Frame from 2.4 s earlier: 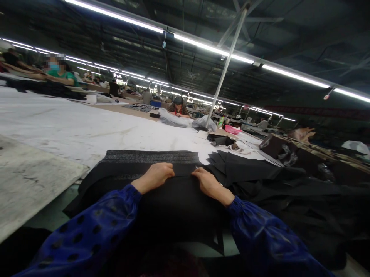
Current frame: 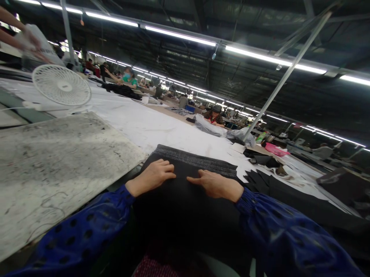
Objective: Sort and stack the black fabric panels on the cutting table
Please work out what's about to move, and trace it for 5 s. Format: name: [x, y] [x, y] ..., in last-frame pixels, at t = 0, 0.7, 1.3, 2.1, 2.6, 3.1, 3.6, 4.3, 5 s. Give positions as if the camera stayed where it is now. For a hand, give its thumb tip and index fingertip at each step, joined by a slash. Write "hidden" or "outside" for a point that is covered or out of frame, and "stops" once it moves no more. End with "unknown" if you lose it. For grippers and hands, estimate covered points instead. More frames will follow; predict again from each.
black fabric panel: [185, 212] [182, 213] [194, 212] [204, 218] [194, 222] [191, 222] [191, 222] [190, 222] [199, 207]
left hand: [168, 173]/[175, 177] [155, 171]/[163, 174] [155, 171]/[162, 171] [203, 183]/[205, 187] [186, 184]/[188, 189] [186, 185]/[187, 189] [178, 181]/[180, 179] [174, 177]/[177, 181] [177, 176]/[176, 178]
right hand: [208, 186]/[186, 178] [188, 181]/[169, 175] [242, 200]/[243, 203] [225, 185]/[214, 180] [220, 197]/[204, 187] [209, 195]/[191, 186] [205, 195]/[187, 186] [201, 193]/[179, 186] [244, 202]/[236, 191]

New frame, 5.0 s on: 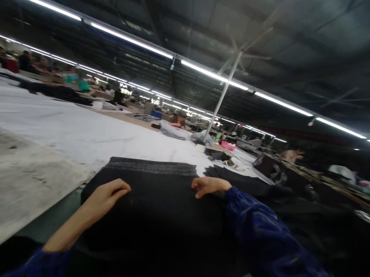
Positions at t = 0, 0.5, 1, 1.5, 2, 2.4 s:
black fabric panel: [159, 215] [192, 202] [257, 187] [270, 198] stops
black fabric panel: [153, 172] [153, 172] [153, 172] [176, 204] [175, 206] [172, 212]
right hand: [198, 197]/[192, 189] [215, 165]/[216, 166] [270, 155]/[273, 153] [199, 178]/[193, 174] [195, 179]/[190, 178] [201, 188]/[196, 186]

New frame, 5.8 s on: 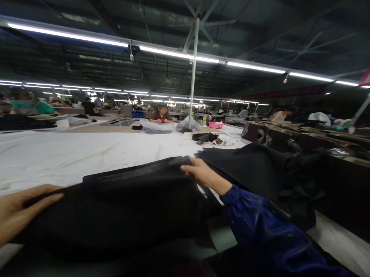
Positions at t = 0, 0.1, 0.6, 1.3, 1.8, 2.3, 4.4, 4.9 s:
black fabric panel: [124, 212] [114, 202] [143, 257] [157, 218] [158, 224] [162, 222] [151, 224] [142, 226]
right hand: [180, 166]/[182, 167] [188, 154]/[190, 154] [195, 200]/[198, 197] [183, 175]/[183, 176] [192, 173]/[188, 173] [189, 172]/[186, 175] [172, 184]/[168, 185] [167, 183]/[150, 186]

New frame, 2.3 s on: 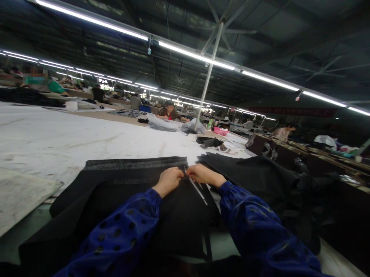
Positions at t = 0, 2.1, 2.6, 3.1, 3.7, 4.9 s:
black fabric panel: [159, 223] [148, 224] [139, 224] [126, 231] [119, 233] [159, 215]
left hand: [179, 178]/[184, 178] [153, 180]/[157, 185] [125, 185]/[130, 189] [98, 187]/[108, 191] [90, 189]/[101, 191] [132, 190]/[135, 193]
right hand: [193, 175]/[189, 178] [175, 185]/[170, 186] [170, 183]/[152, 183] [156, 186]/[143, 186] [139, 187]/[119, 189] [206, 165]/[208, 168]

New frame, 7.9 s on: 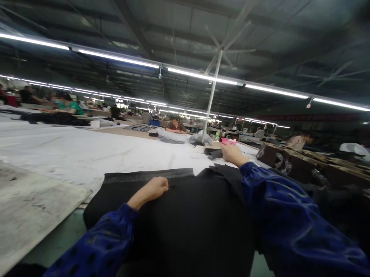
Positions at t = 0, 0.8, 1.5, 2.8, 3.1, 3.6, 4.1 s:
black fabric panel: [194, 223] [167, 231] [165, 233] [151, 243] stops
left hand: [165, 187]/[165, 190] [150, 199]/[153, 199] [146, 203]/[149, 205] [133, 205]/[135, 211] [124, 202]/[129, 201] [129, 206]/[132, 211] [122, 204]/[126, 208]
right hand: [215, 153]/[211, 152] [179, 192]/[173, 190] [178, 196]/[160, 196] [159, 203]/[141, 206] [160, 204]/[138, 206] [160, 203]/[137, 207] [155, 204]/[131, 209]

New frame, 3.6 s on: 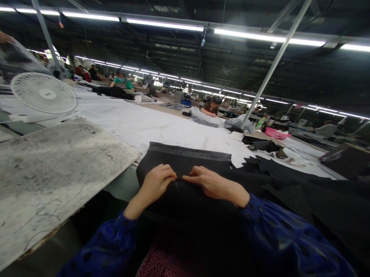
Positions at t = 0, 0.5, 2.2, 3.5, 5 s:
black fabric panel: [191, 214] [191, 214] [367, 194] outside outside
black fabric panel: [184, 162] [184, 162] [184, 162] [203, 191] [192, 183]
left hand: [175, 176]/[176, 181] [169, 173]/[171, 177] [177, 173]/[175, 174] [219, 159]/[225, 154] [192, 187]/[192, 190]
right hand: [203, 182]/[181, 179] [197, 181]/[175, 179] outside [239, 166]/[236, 160] [202, 167]/[195, 157]

